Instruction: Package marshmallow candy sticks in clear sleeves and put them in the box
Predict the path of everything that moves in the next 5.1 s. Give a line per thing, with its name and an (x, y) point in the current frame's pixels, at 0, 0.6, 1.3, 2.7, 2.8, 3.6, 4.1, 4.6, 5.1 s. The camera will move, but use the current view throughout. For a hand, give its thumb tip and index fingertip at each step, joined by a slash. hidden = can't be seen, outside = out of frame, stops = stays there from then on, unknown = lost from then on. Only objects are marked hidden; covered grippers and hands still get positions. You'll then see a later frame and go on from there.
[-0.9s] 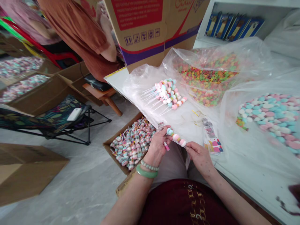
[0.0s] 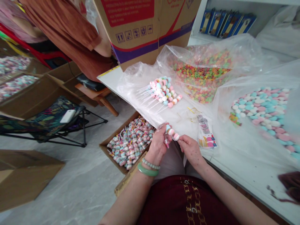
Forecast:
marshmallow stick with blue tip: (172, 133) (168, 127) (173, 125) (174, 132) (174, 132) (175, 130) (175, 132) (172, 136) (171, 137)
clear printed sleeve: (165, 137) (164, 133) (172, 135) (154, 126) (154, 126) (153, 124) (156, 124) (154, 122) (159, 122)
left hand: (166, 124)/(168, 124) (161, 121)/(169, 120) (173, 128)/(175, 127) (151, 124)/(154, 126) (152, 125)/(154, 125) (151, 124)/(153, 125) (153, 124)/(156, 125) (158, 124)/(161, 124) (164, 127)/(167, 129)
right hand: (179, 141)/(178, 145) (174, 138)/(175, 140) (178, 136)/(177, 139) (183, 143)/(181, 144) (183, 143)/(181, 144) (185, 142)/(183, 145) (187, 143)/(183, 141) (181, 145)/(180, 148) (178, 149)/(179, 150)

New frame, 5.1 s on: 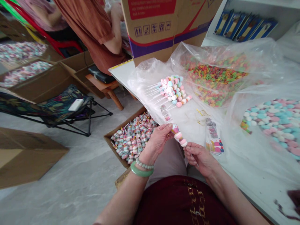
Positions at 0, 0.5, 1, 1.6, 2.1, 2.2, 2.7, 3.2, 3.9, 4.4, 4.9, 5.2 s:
marshmallow stick with blue tip: (179, 136) (179, 135) (179, 135) (190, 131) (195, 134) (194, 133) (189, 135) (186, 132) (182, 129) (180, 130) (184, 128) (180, 127)
clear printed sleeve: (169, 120) (166, 122) (169, 121) (183, 113) (184, 117) (180, 118) (178, 120) (178, 122) (178, 123) (178, 128) (183, 127) (180, 127)
left hand: (174, 126)/(176, 127) (174, 125)/(174, 130) (175, 126)/(177, 129) (186, 114)/(194, 121) (193, 121)/(195, 124) (190, 123)/(190, 119) (187, 121)/(189, 123) (189, 124)/(191, 126) (186, 123)/(185, 122) (178, 121)/(181, 123) (196, 135)/(192, 133) (190, 131)/(190, 136)
right hand: (186, 149)/(186, 150) (190, 146)/(186, 149) (186, 147)/(186, 148) (199, 146)/(196, 148) (202, 148)/(200, 151) (203, 148)/(201, 150) (199, 147)/(198, 149) (198, 149)/(192, 150) (192, 146)/(191, 149) (192, 145)/(190, 148) (195, 141)/(190, 138) (192, 143)/(187, 146)

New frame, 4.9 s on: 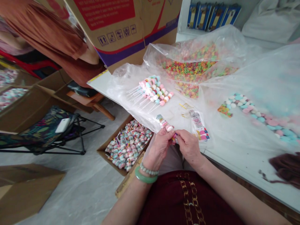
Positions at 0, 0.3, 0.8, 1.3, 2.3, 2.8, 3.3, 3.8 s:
marshmallow stick with blue tip: (166, 126) (163, 126) (156, 127) (168, 123) (161, 118) (164, 119) (168, 117) (168, 114)
clear printed sleeve: (165, 126) (163, 126) (156, 127) (168, 123) (161, 118) (164, 119) (168, 117) (168, 114)
gold twist tie: hidden hidden hidden hidden (180, 105) (165, 126) (169, 125) (168, 125)
left hand: (177, 130)/(174, 129) (172, 128)/(174, 132) (167, 127)/(173, 127) (171, 134)/(172, 144) (158, 128)/(158, 133) (164, 127)/(163, 137) (167, 124)/(168, 129) (166, 125)/(168, 129)
right hand: (178, 136)/(174, 134) (175, 139)/(173, 142) (170, 133)/(169, 138) (167, 129)/(167, 125) (180, 109)/(180, 112) (166, 129)/(167, 133) (177, 123)/(174, 125) (171, 128)/(170, 129)

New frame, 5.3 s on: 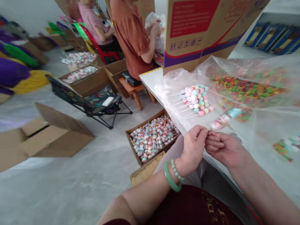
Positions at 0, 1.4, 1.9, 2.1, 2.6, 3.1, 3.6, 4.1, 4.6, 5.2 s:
clear printed sleeve: hidden hidden hidden hidden hidden hidden (249, 147) (236, 147) (211, 142) (191, 131)
stack of printed sleeves: (235, 151) (235, 151) (235, 151) (235, 151) (235, 151) (233, 148) (249, 154) (249, 157) (237, 149) (247, 159)
left hand: (205, 131)/(205, 133) (151, 129)/(150, 125) (151, 124)/(151, 123) (161, 129)/(158, 125) (156, 138)/(156, 137) (190, 143)/(190, 139) (240, 151)/(237, 148) (254, 156)/(245, 153) (212, 138)/(214, 138) (197, 130)/(197, 130)

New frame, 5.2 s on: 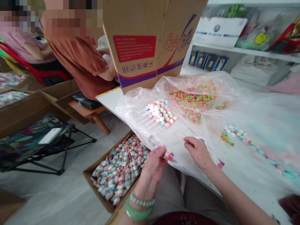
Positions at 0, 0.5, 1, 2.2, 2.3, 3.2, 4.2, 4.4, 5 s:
clear printed sleeve: (161, 149) (143, 147) (177, 115) (179, 118) (177, 128) (165, 147) (167, 151) (168, 151) (172, 155)
pink, white and orange marshmallow stick: (172, 121) (172, 122) (188, 129) (195, 141) (194, 141) (178, 152) (176, 155) (177, 153) (177, 152)
left hand: (166, 146)/(166, 145) (149, 143)/(148, 144) (176, 116)/(177, 117) (182, 121)/(181, 120) (184, 124)/(182, 126) (172, 143)/(170, 139) (174, 146)/(173, 144) (175, 146)/(172, 143) (176, 148)/(175, 143)
right hand: (188, 144)/(183, 141) (167, 133)/(166, 136) (191, 134)/(192, 135) (209, 152)/(209, 154) (208, 152)/(208, 155) (192, 167)/(191, 170) (188, 167)/(187, 172) (188, 167)/(186, 172) (185, 163)/(184, 167)

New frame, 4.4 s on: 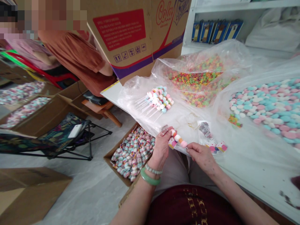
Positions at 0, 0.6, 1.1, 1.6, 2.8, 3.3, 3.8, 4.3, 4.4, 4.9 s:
clear printed sleeve: (168, 136) (173, 139) (162, 133) (172, 136) (175, 137) (158, 128) (159, 128) (159, 130) stops
pink, white and orange marshmallow stick: (178, 138) (179, 137) (177, 135) (175, 129) (176, 129) (180, 132) (181, 133) (178, 141) (178, 140) (176, 142)
left hand: (174, 131)/(172, 128) (176, 133)/(175, 128) (163, 126)/(167, 124) (169, 126)/(177, 125) (178, 133)/(180, 135) (155, 127)/(156, 127) (156, 127)/(157, 127) (157, 128)/(158, 128) stops
right hand: (188, 149)/(187, 154) (186, 146)/(184, 150) (186, 148)/(186, 152) (182, 141)/(181, 143) (183, 140)/(183, 142) (190, 145)/(190, 147) (194, 146)/(189, 146) (191, 150)/(190, 153) (191, 150)/(190, 152) (187, 152)/(188, 155)

